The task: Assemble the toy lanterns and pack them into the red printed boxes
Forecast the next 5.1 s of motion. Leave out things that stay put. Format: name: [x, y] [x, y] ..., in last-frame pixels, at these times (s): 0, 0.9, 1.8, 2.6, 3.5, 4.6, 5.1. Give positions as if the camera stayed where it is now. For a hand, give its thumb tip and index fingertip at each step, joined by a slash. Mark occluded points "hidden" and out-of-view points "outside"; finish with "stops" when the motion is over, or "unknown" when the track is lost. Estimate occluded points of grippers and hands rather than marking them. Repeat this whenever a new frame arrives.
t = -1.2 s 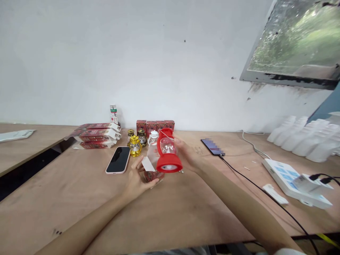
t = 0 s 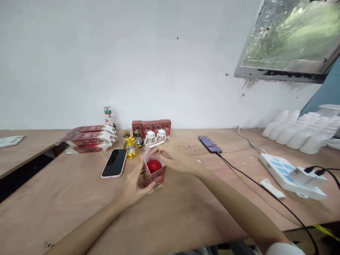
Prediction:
red printed box: [154, 174] [157, 183] [180, 149] [174, 129] stops
gold toy lantern: [131, 147] [131, 147] [131, 147] [131, 147] [138, 147] [146, 171] [148, 173]
left hand: [152, 181]/[144, 155] [157, 189]/[144, 157] [163, 201]/[162, 174] [164, 201]/[162, 175] [161, 197]/[160, 172] [150, 176]/[146, 156] [141, 180]/[149, 167]
right hand: [160, 154]/[153, 160] [161, 168]/[152, 168] [179, 155]/[185, 127] [176, 125]/[177, 112] [140, 150]/[139, 145] [171, 164]/[169, 164] [171, 158]/[170, 163]

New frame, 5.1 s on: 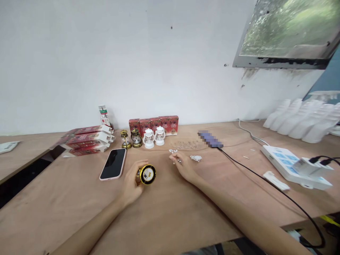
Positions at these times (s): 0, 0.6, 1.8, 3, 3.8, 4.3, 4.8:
gold toy lantern: [146, 174] [153, 180] [149, 178] [152, 180] [153, 179] [152, 179] [150, 176]
left hand: [140, 181]/[148, 167] [146, 188]/[156, 174] [152, 180]/[153, 171] [152, 181]/[159, 170] [151, 182]/[158, 169] [152, 181]/[157, 169] [154, 178]/[155, 168]
right hand: [171, 157]/[170, 161] [163, 174]/[160, 178] [177, 161]/[173, 162] [160, 178]/[158, 180] [172, 161]/[171, 164] [160, 176]/[160, 178] [158, 180]/[150, 177]

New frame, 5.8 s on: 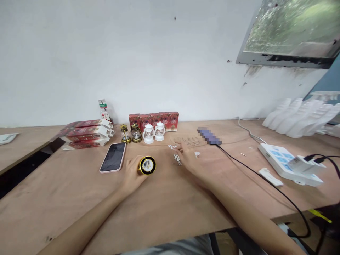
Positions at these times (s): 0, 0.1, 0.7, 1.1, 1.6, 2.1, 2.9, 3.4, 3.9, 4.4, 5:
gold toy lantern: [147, 166] [147, 166] [146, 165] [147, 166] [151, 170] [152, 172] [150, 171] [147, 170] [147, 171] [150, 173] [148, 170]
white battery cover: hidden [170, 152] [163, 164] [161, 157] [154, 171] [155, 171] [155, 170] [156, 171] [156, 172] [157, 173] [154, 170]
left hand: [150, 170]/[149, 160] [150, 170]/[149, 160] [148, 169]/[148, 159] [150, 170]/[149, 161] [153, 172]/[153, 163] [154, 174]/[155, 165] [151, 173]/[152, 165] [150, 169]/[150, 156] [148, 170]/[151, 157] [149, 173]/[154, 165] [147, 170]/[150, 162]
right hand: [176, 150]/[173, 143] [172, 150]/[172, 144] [165, 166]/[162, 162] [163, 160]/[162, 161] [161, 174]/[153, 173] [159, 177]/[148, 174] [156, 181]/[149, 179] [156, 179]/[155, 171] [155, 179]/[155, 174] [175, 144]/[174, 146] [173, 148]/[173, 149]

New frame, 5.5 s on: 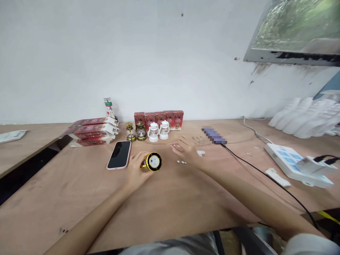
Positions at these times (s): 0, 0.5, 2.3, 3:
right hand: [172, 146]/[171, 148] [160, 159]/[159, 162] [208, 135]/[201, 133] [197, 142]/[202, 137]

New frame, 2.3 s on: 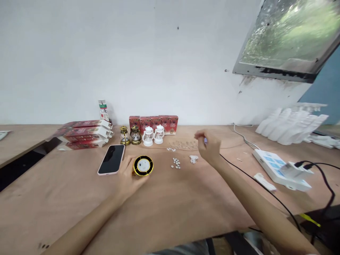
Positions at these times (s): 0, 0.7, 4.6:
right hand: [202, 141]/[195, 139] [192, 147]/[196, 142] [178, 152]/[184, 141]

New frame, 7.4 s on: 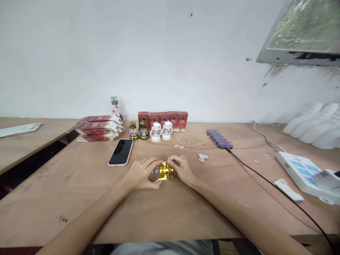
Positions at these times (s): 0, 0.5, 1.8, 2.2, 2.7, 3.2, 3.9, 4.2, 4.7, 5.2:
gold toy lantern: [159, 172] [161, 170] [160, 160] [160, 161] [177, 152] [172, 154] [172, 155] [174, 153] [177, 151] [177, 151]
red printed box: [100, 125] [100, 125] [100, 125] [100, 125] [100, 125] [100, 125] [100, 125] [100, 125] [96, 132] [150, 154]
left hand: [158, 180]/[163, 163] [160, 177]/[163, 161] [161, 168]/[159, 154] [161, 175]/[158, 161] [157, 163]/[158, 155] [159, 183]/[160, 164] [149, 233]/[165, 201] [112, 142]/[113, 127] [109, 134]/[102, 128] [151, 161]/[150, 147]
right hand: [167, 160]/[168, 165] [169, 160]/[170, 163] [182, 154]/[180, 155] [167, 171]/[163, 165] [183, 145]/[176, 146] [176, 150]/[175, 149] [177, 151]/[172, 151] [172, 154]/[174, 148] [180, 155]/[186, 142] [168, 172]/[161, 160]

